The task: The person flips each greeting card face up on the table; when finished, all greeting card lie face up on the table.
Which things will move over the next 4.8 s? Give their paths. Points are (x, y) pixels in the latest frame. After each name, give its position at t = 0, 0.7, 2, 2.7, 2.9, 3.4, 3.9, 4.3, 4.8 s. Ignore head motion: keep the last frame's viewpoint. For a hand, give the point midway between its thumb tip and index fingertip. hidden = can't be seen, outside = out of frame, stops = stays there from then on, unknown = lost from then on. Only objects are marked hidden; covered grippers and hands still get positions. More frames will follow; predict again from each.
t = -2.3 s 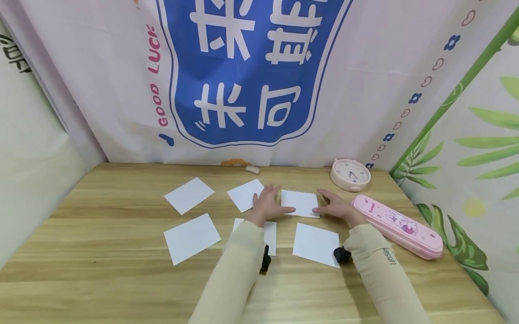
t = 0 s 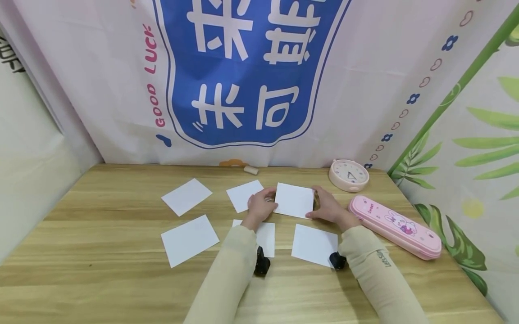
greeting card with plum blossom print: (294, 201) (297, 196) (296, 195) (294, 194) (293, 193) (292, 193) (297, 191) (302, 187) (304, 192)
left hand: (270, 196) (271, 192) (270, 191) (268, 193) (268, 190) (269, 192) (276, 194) (281, 189) (284, 195)
right hand: (301, 200) (308, 196) (306, 193) (306, 195) (306, 193) (303, 194) (303, 196) (308, 190) (309, 195)

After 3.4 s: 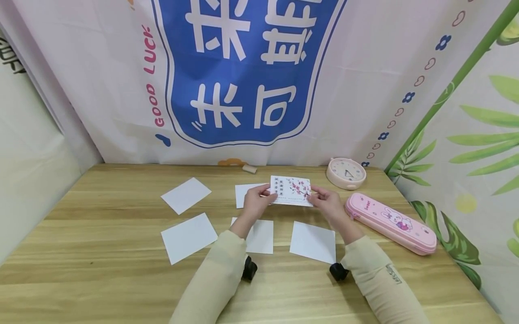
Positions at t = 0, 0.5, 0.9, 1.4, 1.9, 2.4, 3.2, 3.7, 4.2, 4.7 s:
greeting card with plum blossom print: (290, 191) (294, 189) (299, 185) (302, 190) (301, 194) stops
left hand: (267, 190) (274, 192) (279, 187) (282, 193) (279, 198) (280, 199) (264, 187) (238, 183) (227, 191) (229, 197)

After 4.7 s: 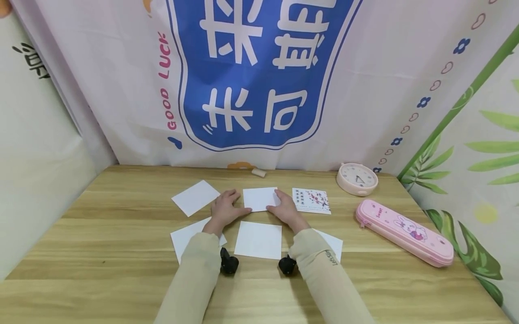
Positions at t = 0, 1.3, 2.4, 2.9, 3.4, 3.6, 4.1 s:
greeting card with red 老师您辛苦了 lettering: (260, 199) (255, 200) (256, 188) (256, 192) stops
left hand: (238, 200) (236, 200) (231, 185) (230, 191) stops
right hand: (265, 198) (261, 200) (266, 183) (269, 189) (269, 189) (269, 189) (266, 192)

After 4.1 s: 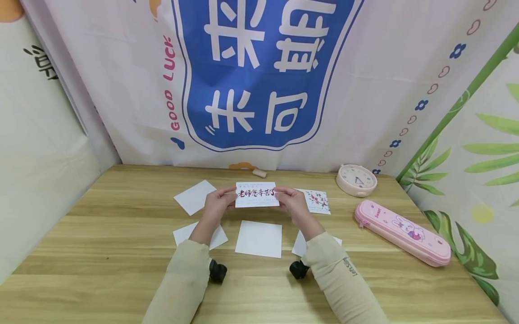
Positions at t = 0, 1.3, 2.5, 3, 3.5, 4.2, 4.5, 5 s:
left hand: (230, 191) (236, 195) (235, 199) (235, 199) (234, 198) (213, 186) (190, 188) (182, 202)
right hand: (267, 191) (259, 194) (259, 197) (258, 197) (258, 196) (245, 177) (228, 178) (209, 192)

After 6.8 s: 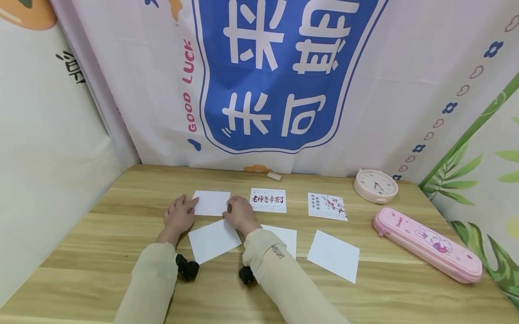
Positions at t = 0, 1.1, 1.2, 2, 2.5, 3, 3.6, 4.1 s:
greeting card with red 桃李满天下 lettering: (211, 203) (210, 203) (210, 204) (209, 203) (211, 201) (214, 195) (216, 193) (218, 193)
left hand: (188, 202) (190, 205) (189, 205) (185, 201) (186, 198) (189, 194) (190, 189) (194, 191)
right hand: (219, 209) (219, 206) (218, 206) (221, 203) (223, 198) (226, 191) (231, 187) (233, 190)

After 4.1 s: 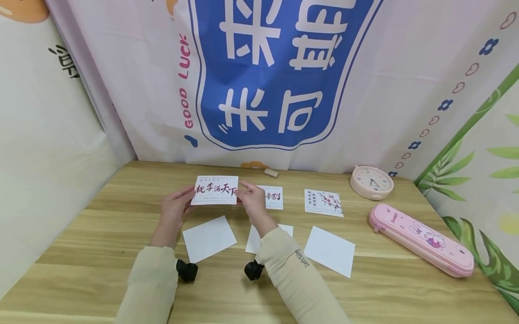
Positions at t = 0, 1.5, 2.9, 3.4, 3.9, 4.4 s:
greeting card with red 桃李满天下 lettering: (215, 190) (207, 189) (207, 194) stops
left hand: (191, 188) (187, 193) (186, 197) stops
right hand: (229, 186) (214, 193) (214, 198) (214, 198) (213, 200) (213, 196)

